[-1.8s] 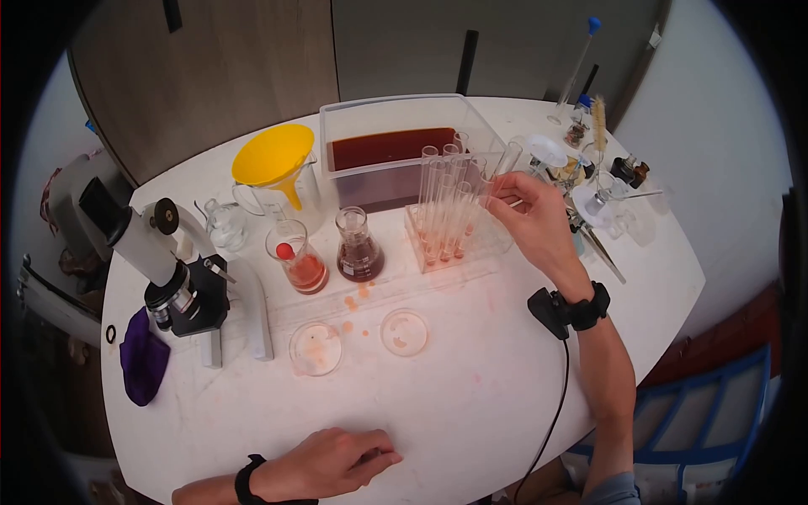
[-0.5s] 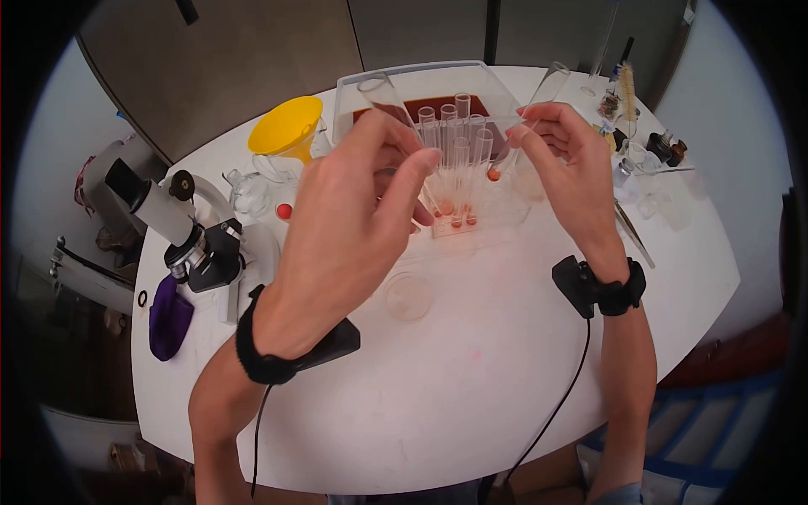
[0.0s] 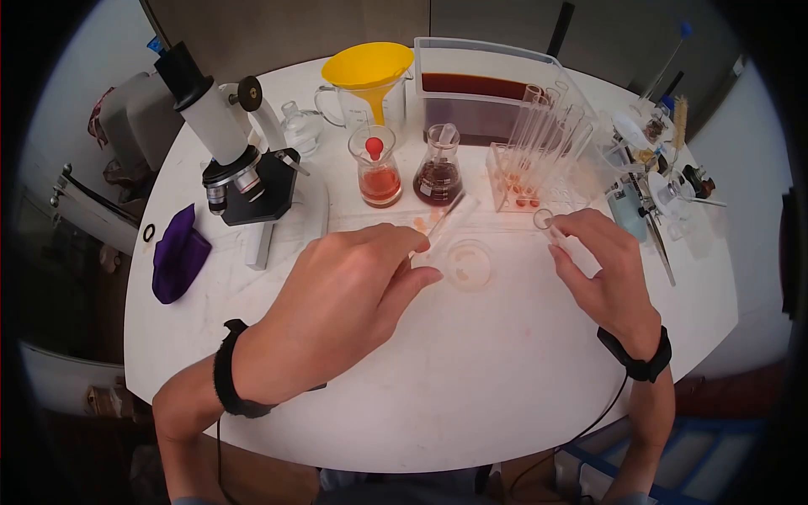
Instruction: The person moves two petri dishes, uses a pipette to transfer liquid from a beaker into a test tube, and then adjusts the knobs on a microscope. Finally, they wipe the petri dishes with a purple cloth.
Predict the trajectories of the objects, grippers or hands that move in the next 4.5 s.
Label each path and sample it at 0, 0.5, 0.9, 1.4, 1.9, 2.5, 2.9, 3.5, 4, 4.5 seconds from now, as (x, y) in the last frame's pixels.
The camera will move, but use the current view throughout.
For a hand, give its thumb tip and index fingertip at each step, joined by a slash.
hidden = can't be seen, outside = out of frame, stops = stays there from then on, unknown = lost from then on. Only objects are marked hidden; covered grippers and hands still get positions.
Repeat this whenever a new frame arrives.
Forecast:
glass test tube: (559, 240) (545, 251) (540, 253) (544, 264) (549, 268) (546, 265) (545, 264) (601, 132) (596, 144) (588, 147)
glass test tube: (427, 240) (417, 252) (410, 261) (414, 261) (411, 264) (387, 261) (428, 241) (501, 224) (502, 229) (494, 225)
left hand: (424, 272)/(413, 250) (431, 305)/(412, 294) (404, 295)/(410, 284) (415, 289)/(429, 269) (425, 300)/(420, 300) (390, 289)/(404, 271) (421, 269)/(419, 243) (527, 272)/(521, 246) (507, 265)/(502, 238) (510, 266)/(504, 241)
right hand: (561, 249)/(558, 226) (549, 271)/(540, 250) (548, 268)/(533, 239) (549, 285)/(534, 255) (549, 284)/(551, 271) (556, 285)/(536, 255) (537, 301)/(538, 280) (597, 137)/(603, 131) (604, 172)/(608, 170) (587, 128)/(592, 143)

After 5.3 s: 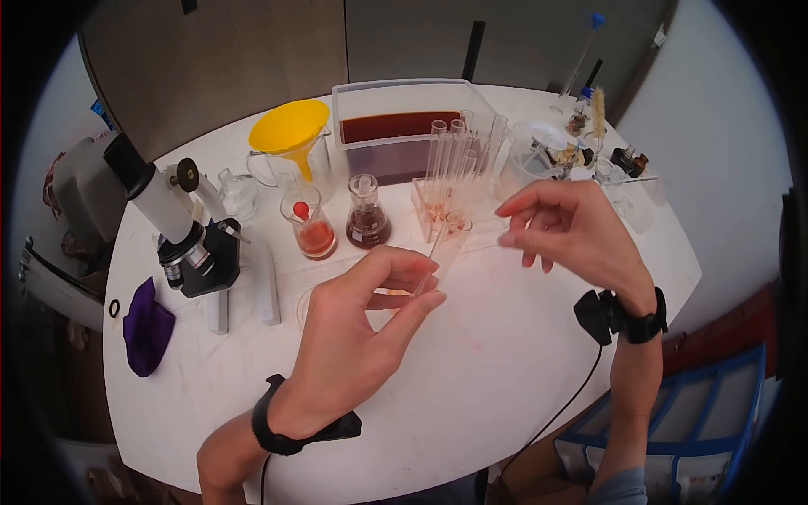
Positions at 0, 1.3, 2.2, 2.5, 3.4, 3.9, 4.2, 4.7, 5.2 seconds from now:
glass test tube: (432, 265) (504, 161) hidden hidden hidden hidden hidden hidden hidden
glass test tube: hidden hidden (487, 167) (493, 169) (499, 246) (476, 275) (472, 277) (474, 278) (478, 281)
glass test tube: hidden hidden hidden hidden (388, 263) (347, 315) (345, 308) (354, 300) (350, 299)
left hand: (435, 297)/(426, 272) (458, 418)/(437, 416) (455, 399)/(441, 393) (449, 231)/(434, 215) (377, 292)/(378, 272) (343, 332)/(358, 305) (342, 333)/(360, 297) (357, 329)/(359, 303) (360, 326)/(356, 325)
right hand: (509, 239)/(505, 217) (525, 117)/(539, 95) (491, 152)/(496, 160) (484, 168)/(491, 168) (497, 256)/(484, 232) (484, 289)/(462, 265) (480, 286)/(453, 261) (476, 289)/(450, 265) (478, 293)/(446, 265)

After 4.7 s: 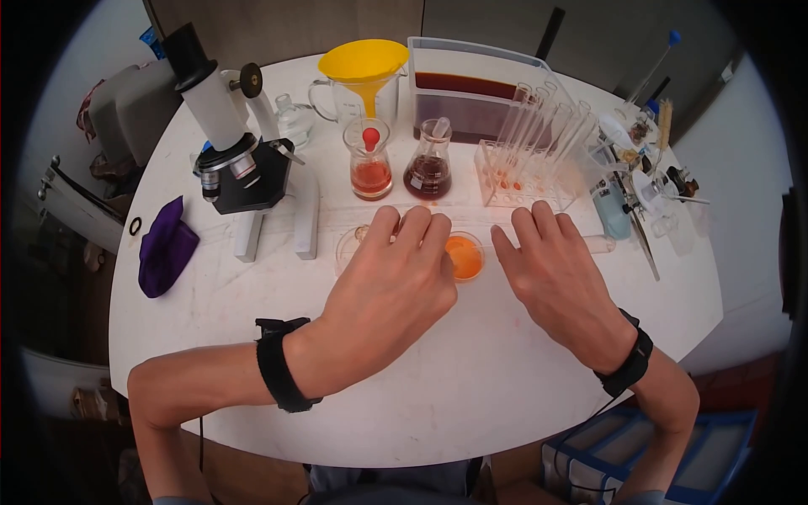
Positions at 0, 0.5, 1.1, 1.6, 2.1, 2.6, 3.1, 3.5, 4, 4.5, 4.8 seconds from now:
glass test tube: (537, 247) (542, 251) (547, 254) (567, 235) (615, 139) (577, 135) (571, 144) (589, 137) (589, 137) hidden hidden
glass test tube: (407, 245) (405, 242) (400, 243) (452, 230) (545, 197) (528, 190) (529, 200) (548, 218) (609, 152) (585, 151) (582, 141)
left hand: (403, 277)/(411, 250) (409, 274)/(406, 271) (395, 275)/(412, 239) (429, 258)/(435, 232) (540, 230)/(534, 217) (524, 226)/(518, 209) (524, 233)/(518, 208) (519, 254)/(522, 221) (487, 280)/(497, 259) (478, 274)/(490, 255) (474, 267)/(484, 250)
right hand: (531, 262)/(511, 231) (534, 266)/(508, 229) (536, 268)/(530, 252) (548, 259)/(549, 246) (610, 141)/(612, 128) (578, 134)/(581, 133) (575, 155)/(570, 151) (553, 246)/(556, 220) (611, 140)/(610, 148) (584, 151)/(585, 159) (580, 174)/(581, 168)

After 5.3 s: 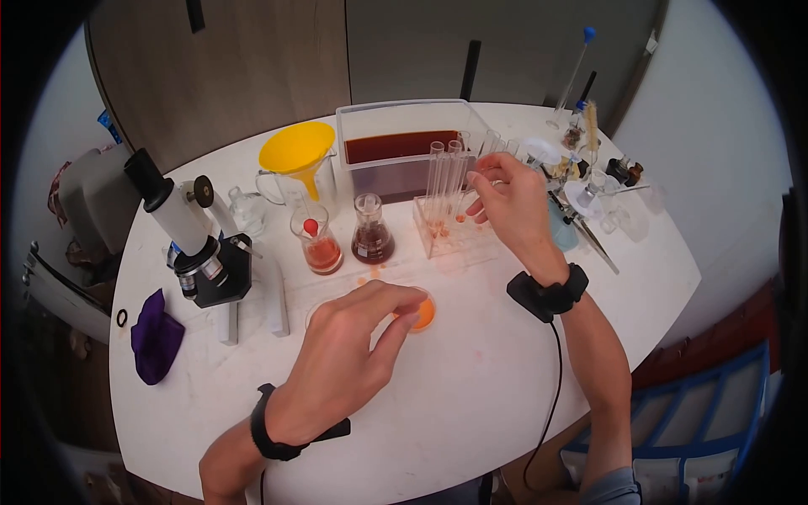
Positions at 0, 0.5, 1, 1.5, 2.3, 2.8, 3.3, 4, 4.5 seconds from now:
glass test tube: (477, 178) (423, 221) (360, 206) (363, 208) (358, 208) (357, 210) (340, 316) (348, 309) (352, 307)
glass test tube: hidden hidden (454, 182) (463, 192) (447, 205) (453, 203) (482, 277) (477, 280) (483, 288)
left hand: (408, 318)/(418, 301) (419, 276)/(408, 226) (368, 256)/(360, 216) (368, 258)/(360, 223) (364, 262)/(354, 225) (358, 265)/(352, 226) (318, 345)/(336, 311) (351, 339)/(362, 308) (358, 331)/(354, 329)
right hand: (470, 179)/(475, 174) (409, 249)/(414, 231) (450, 197)/(457, 189) (459, 195)/(460, 184) (440, 222)/(437, 197) (447, 224)/(444, 201) (488, 285)/(472, 268) (478, 296)/(456, 274) (485, 305)/(460, 276)

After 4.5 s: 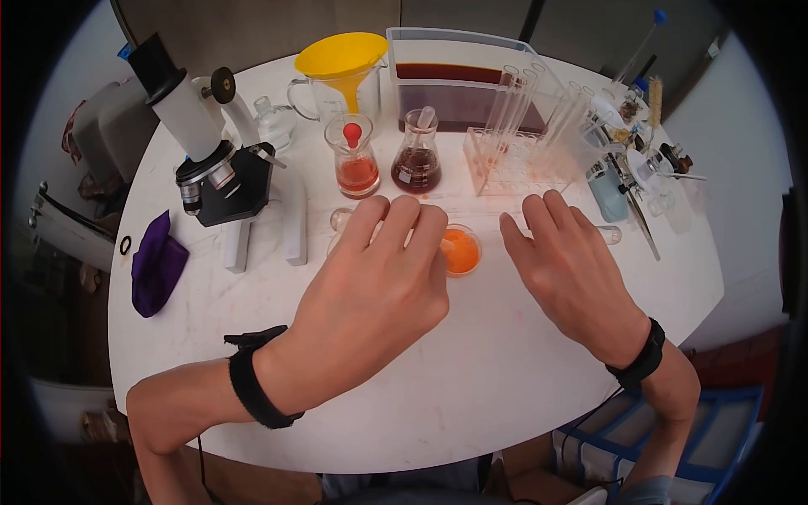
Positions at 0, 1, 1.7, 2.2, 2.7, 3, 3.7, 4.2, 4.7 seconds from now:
glass test tube: (391, 236) (446, 159) (563, 132) (553, 135) hidden hidden hidden hidden hidden
glass test tube: (543, 239) (608, 184) (594, 138) (587, 157) hidden hidden hidden hidden hidden
glass test tube: hidden hidden hidden hidden (502, 122) (497, 120) (561, 94) (584, 97) (596, 94)
glass test tube: hidden hidden hidden hidden hidden hidden (505, 106) (501, 118) (422, 51)
left hand: (394, 267)/(391, 264) (422, 217)/(426, 178) (574, 154)/(568, 142) (553, 173)/(541, 158) (460, 197)/(458, 180) (431, 174)/(434, 162) (499, 153)/(485, 106) (496, 129)/(488, 123) (447, 94)/(439, 79)
right hand: (542, 259)/(520, 220) (592, 192)/(588, 176) (590, 142)/(594, 136) (580, 171)/(585, 164) (521, 161)/(531, 147) (492, 131)/(505, 130) (554, 106)/(555, 100) (582, 108)/(583, 98) (582, 112)/(580, 101)

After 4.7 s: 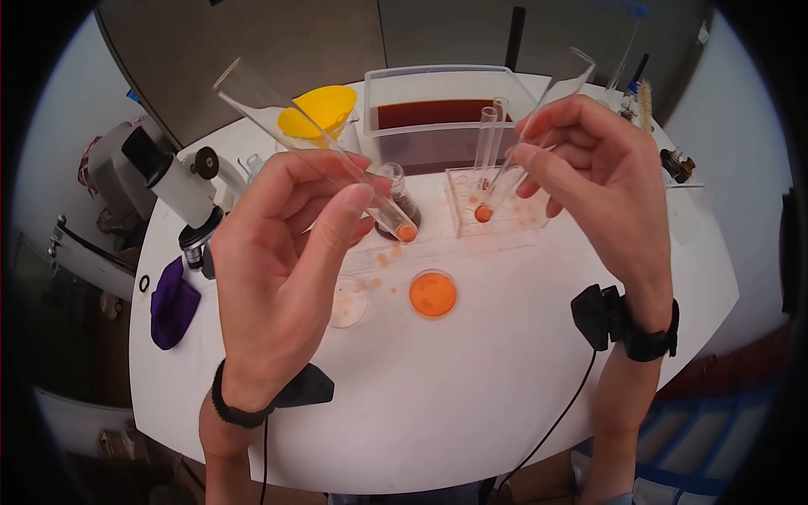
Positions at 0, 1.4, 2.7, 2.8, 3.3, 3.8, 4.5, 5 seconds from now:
glass test tube: (533, 135) (482, 177) (496, 279) (499, 280) (492, 292) (500, 295) (502, 310) (542, 156)
glass test tube: (321, 154) (340, 204) (348, 288) (351, 289) (341, 287) (346, 284) (337, 277) (371, 209)
left hand: (354, 184)/(359, 161) (358, 242)/(348, 206) (336, 292)/(358, 276) (338, 297)/(360, 278) (344, 311)/(357, 285) (355, 312)/(352, 301) (337, 303)/(353, 280) (359, 264)/(353, 232)
right hand: (520, 158)/(523, 143) (494, 200)/(493, 165) (518, 295)/(495, 263) (517, 295)/(493, 263) (505, 306)/(477, 270) (500, 311)/(494, 285) (507, 325)/(487, 301) (520, 178)/(526, 158)

